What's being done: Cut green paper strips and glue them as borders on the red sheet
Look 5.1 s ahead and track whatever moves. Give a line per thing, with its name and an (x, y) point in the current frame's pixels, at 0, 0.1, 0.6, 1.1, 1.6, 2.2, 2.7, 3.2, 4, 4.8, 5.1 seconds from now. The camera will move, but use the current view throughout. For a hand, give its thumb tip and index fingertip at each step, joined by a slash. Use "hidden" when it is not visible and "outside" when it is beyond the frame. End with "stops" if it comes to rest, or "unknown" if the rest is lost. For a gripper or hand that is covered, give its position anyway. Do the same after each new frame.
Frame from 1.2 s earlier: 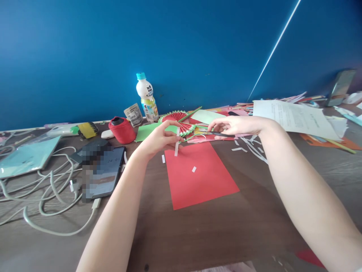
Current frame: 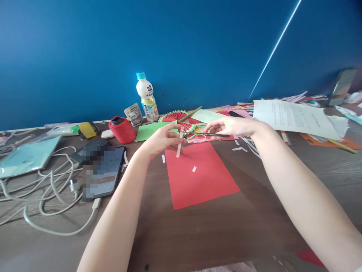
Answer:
black-handled scissors: (206, 134) (206, 134) (206, 134) (211, 130) (220, 132) hidden hidden (218, 130) stops
thin white tape roll: (180, 144) (180, 144) (180, 144) (170, 148) (154, 155) (151, 152) stops
narrow green paper strip: (191, 131) (191, 131) (191, 131) (191, 131) hidden hidden (203, 147) (190, 142) (190, 148) stops
left hand: (186, 140)/(184, 129) (185, 140)/(185, 130) (187, 139)/(187, 130) (181, 139)/(180, 123) (166, 153)/(162, 132) (173, 133)/(174, 133) (196, 133)/(196, 134) (191, 128)/(191, 130) (188, 141)/(187, 142) (185, 142)/(186, 141) (184, 142)/(185, 141)
right hand: (212, 137)/(203, 135) (211, 137)/(203, 135) (211, 137)/(203, 135) (215, 133)/(207, 130) (228, 138)/(221, 132) (207, 129)/(202, 131) (196, 124)/(191, 124) (192, 125)/(182, 132) (187, 143)/(183, 134) stops

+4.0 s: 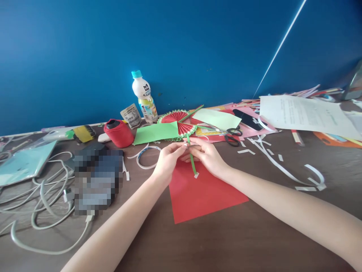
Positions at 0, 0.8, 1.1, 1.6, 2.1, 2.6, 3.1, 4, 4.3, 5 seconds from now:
left hand: (189, 146)/(188, 147) (186, 147)/(187, 146) (185, 147)/(185, 146) (188, 148)/(178, 138) (191, 149)/(188, 146) (190, 149)/(188, 147) (191, 148)/(188, 148) (191, 148)/(187, 148) (190, 148)/(187, 148) (190, 150)/(190, 150)
right hand: (187, 149)/(183, 138) (186, 150)/(182, 138) (187, 151)/(181, 137) (188, 150)/(184, 133) (188, 152)/(183, 134) (186, 153)/(182, 134) (187, 153)/(182, 134) (187, 153)/(182, 134) (187, 153)/(182, 135) (190, 148)/(187, 145)

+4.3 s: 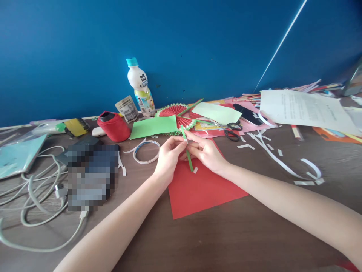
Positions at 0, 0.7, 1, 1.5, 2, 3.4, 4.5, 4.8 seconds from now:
thin white tape roll: (147, 152) (147, 152) (147, 152) (147, 152) (147, 152) (147, 152) (151, 148) (154, 147)
narrow green paper strip: (187, 150) (188, 153) (186, 148) (187, 152) (191, 139) (193, 137) (192, 146) (192, 144)
left hand: (189, 141)/(186, 142) (189, 145)/(189, 144) (188, 145)/(190, 145) (188, 146)/(190, 144) (190, 147)/(189, 144) (186, 147)/(187, 149) (161, 157)/(153, 155) (161, 154)/(158, 157)
right hand: (185, 147)/(180, 128) (189, 142)/(185, 138) (189, 142)/(188, 140) (189, 141)/(190, 142) (191, 140)/(194, 140) (191, 140)/(194, 138) (191, 137)/(194, 141) (191, 139)/(196, 138)

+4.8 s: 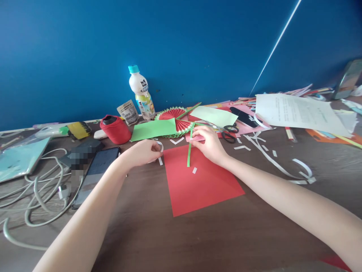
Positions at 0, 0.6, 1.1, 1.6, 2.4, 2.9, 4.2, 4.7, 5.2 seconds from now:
black-handled scissors: (219, 130) (219, 130) (219, 130) (219, 130) (219, 130) (217, 129) (205, 136) (204, 137) (208, 136)
thin white tape roll: (154, 149) (181, 139) (181, 139) (178, 139) (180, 143) (171, 142) (171, 143) (170, 145) (160, 145)
left hand: (161, 155)/(158, 158) (177, 149)/(179, 146) (180, 149)/(181, 146) (185, 153)/(183, 151) (183, 150)/(185, 138) (181, 142)/(177, 128) (181, 143)/(178, 127) (181, 143)/(179, 129) (169, 147)/(160, 121)
right hand: (190, 141)/(194, 140) (192, 142)/(186, 129) (191, 145)/(182, 135) (191, 145)/(184, 137) (202, 129)/(201, 127) (231, 137)/(225, 129) (211, 139)/(199, 136) (210, 140)/(199, 138) (216, 139)/(202, 137)

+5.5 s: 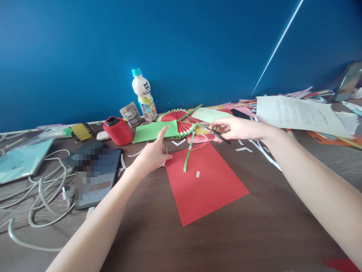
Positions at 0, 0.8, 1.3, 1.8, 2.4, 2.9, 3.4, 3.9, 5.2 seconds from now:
black-handled scissors: (213, 131) (197, 128) (198, 127) (194, 129) (193, 128) (186, 143) stops
narrow green paper strip: (189, 150) (188, 153) (188, 154) (189, 154) (188, 154) (186, 156) stops
left hand: (170, 157)/(167, 127) (186, 142)/(188, 137) (189, 143)/(192, 137) (185, 141)/(185, 144) (184, 140)/(182, 144) (171, 129)/(170, 133) (171, 132)/(171, 135) (173, 132)/(171, 136) (170, 134)/(171, 137)
right hand: (215, 140)/(208, 133) (191, 142)/(194, 131) (192, 142)/(194, 131) (190, 146)/(192, 134) (190, 141)/(189, 133) (185, 151)/(182, 151) (186, 154)/(182, 151) stops

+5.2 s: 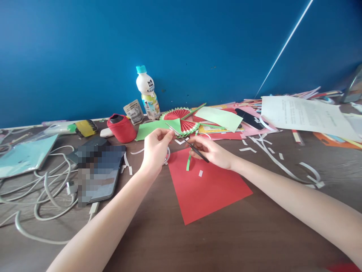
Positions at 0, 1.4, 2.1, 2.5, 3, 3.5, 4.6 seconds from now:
black-handled scissors: (189, 144) (190, 143) (196, 143) (191, 148) (190, 149) (191, 151) (218, 160)
left hand: (174, 132)/(175, 135) (176, 132)/(175, 137) (175, 130)/(171, 136) (168, 134)/(166, 128) (169, 144)/(174, 135) (171, 147)/(177, 137) (179, 138)/(178, 132)
right hand: (189, 154)/(186, 149) (191, 153)/(189, 149) (193, 149)/(190, 142) (198, 151)/(189, 143) (198, 152)/(188, 146) (197, 155)/(187, 149) (227, 151)/(220, 152)

